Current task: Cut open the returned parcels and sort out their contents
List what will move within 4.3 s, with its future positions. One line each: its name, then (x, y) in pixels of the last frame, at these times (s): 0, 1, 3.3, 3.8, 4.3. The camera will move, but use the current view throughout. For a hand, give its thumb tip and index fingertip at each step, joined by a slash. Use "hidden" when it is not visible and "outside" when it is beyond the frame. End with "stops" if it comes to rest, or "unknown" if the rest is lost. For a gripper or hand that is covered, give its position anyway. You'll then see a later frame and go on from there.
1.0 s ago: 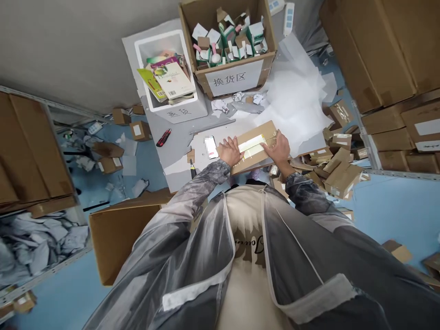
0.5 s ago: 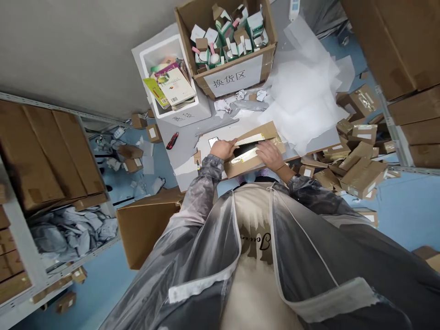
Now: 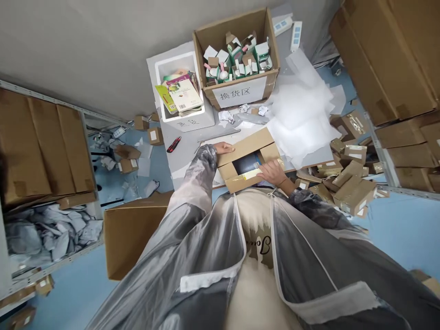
larger brown cardboard parcel: (250, 160) (253, 164) (249, 151) (255, 159) (255, 160)
white foam packing sheet: (247, 164) (247, 164) (245, 152) (281, 119) (339, 66)
left hand: (239, 148)/(233, 152) (241, 148)/(233, 149) (250, 174)/(231, 149) (248, 180)/(233, 155) (250, 181)/(233, 158)
right hand: (256, 173)/(258, 168) (260, 180)/(261, 186) (240, 149)/(243, 148) unknown

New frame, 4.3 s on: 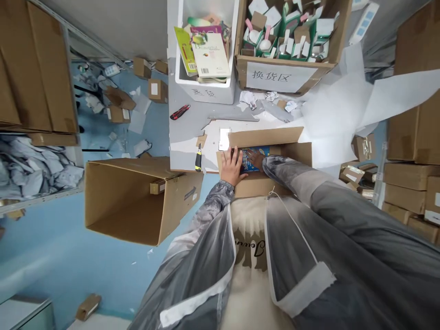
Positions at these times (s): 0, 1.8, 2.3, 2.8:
larger brown cardboard parcel: (265, 160) (241, 235) stops
blue book: (253, 159) (236, 118) (237, 176) (195, 162)
left hand: (251, 178)/(241, 150) (237, 141)/(241, 122) (303, 224)/(294, 169) unknown
right hand: (253, 170)/(250, 164) (291, 155)/(289, 123) (280, 210)/(278, 140) (218, 184)/(205, 154)

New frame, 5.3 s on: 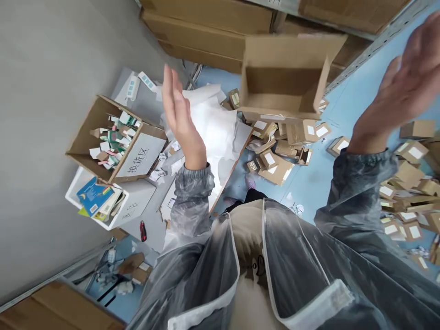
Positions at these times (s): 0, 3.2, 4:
small brown cardboard parcel: hidden outside (178, 262)
left hand: (168, 94)/(166, 66) outside (193, 284)/(182, 278)
right hand: (425, 64)/(341, 70) outside (198, 258)/(189, 236)

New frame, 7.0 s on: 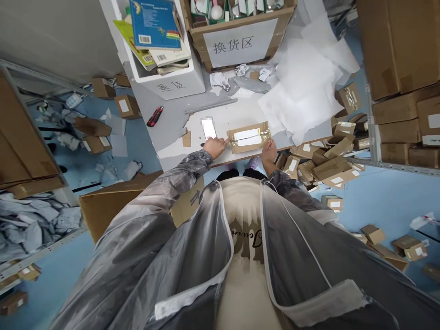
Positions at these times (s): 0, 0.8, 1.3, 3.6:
small brown cardboard parcel: hidden (248, 137) (251, 136) (255, 125)
yellow and black utility knife: (206, 144) (227, 143) (230, 144) hidden
left hand: (223, 145)/(228, 141) (229, 148)/(225, 143) (231, 151)/(228, 144) unknown

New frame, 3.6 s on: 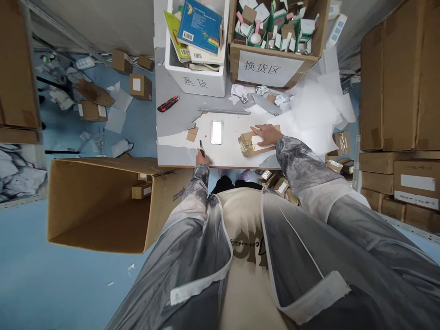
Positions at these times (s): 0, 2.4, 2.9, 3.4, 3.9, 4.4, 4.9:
small brown cardboard parcel: (259, 140) (260, 148) (258, 149) (258, 148) (254, 149) (254, 148) (249, 144)
green product box: hidden (259, 148) (259, 148) (259, 148) (253, 148) (254, 147) (247, 145)

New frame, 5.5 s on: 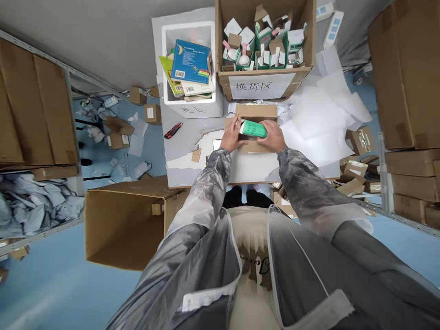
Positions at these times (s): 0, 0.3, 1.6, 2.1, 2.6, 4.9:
green product box: (252, 129) (252, 148) (222, 163) (230, 163) (237, 162) (258, 164)
pink thermos bottle: hidden hidden hidden (261, 173) hidden (222, 188)
left hand: (251, 142)/(241, 115) (254, 168)/(247, 147) (237, 174)/(231, 167) unknown
right hand: (256, 139)/(257, 126) (251, 162)/(254, 147) unknown

